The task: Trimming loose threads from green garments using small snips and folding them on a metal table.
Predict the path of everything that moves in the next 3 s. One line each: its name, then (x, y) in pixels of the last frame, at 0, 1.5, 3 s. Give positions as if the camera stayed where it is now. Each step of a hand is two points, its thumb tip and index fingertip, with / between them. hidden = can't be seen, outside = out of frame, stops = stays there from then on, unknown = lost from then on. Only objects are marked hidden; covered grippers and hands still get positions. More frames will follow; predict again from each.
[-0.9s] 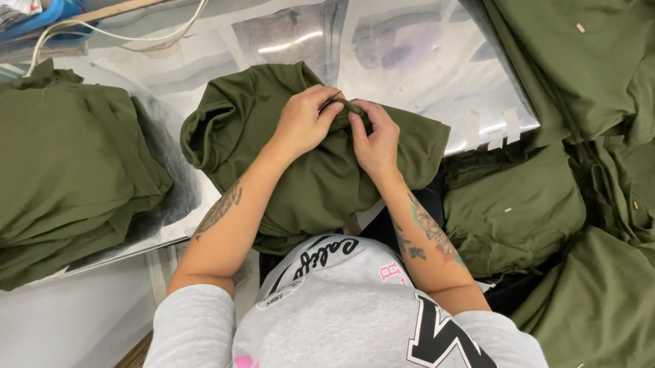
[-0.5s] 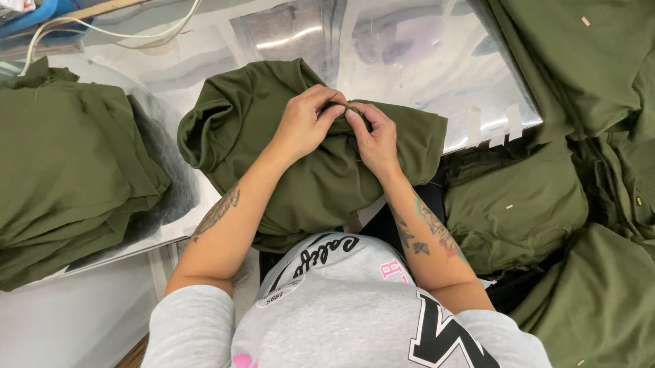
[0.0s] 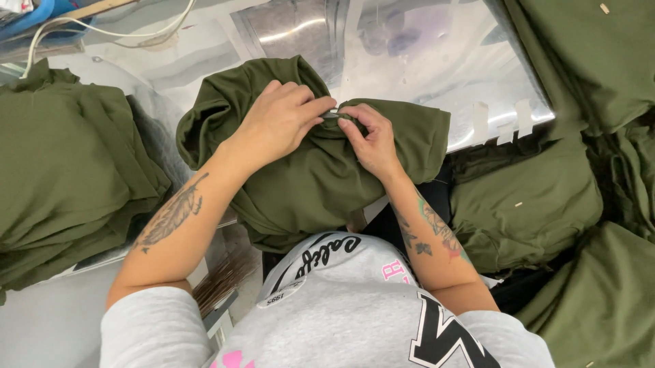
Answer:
small metal thread snips: (330, 116) (333, 145) (319, 129)
left hand: (320, 114)/(332, 103) (325, 118)/(328, 123) (328, 128)/(330, 130)

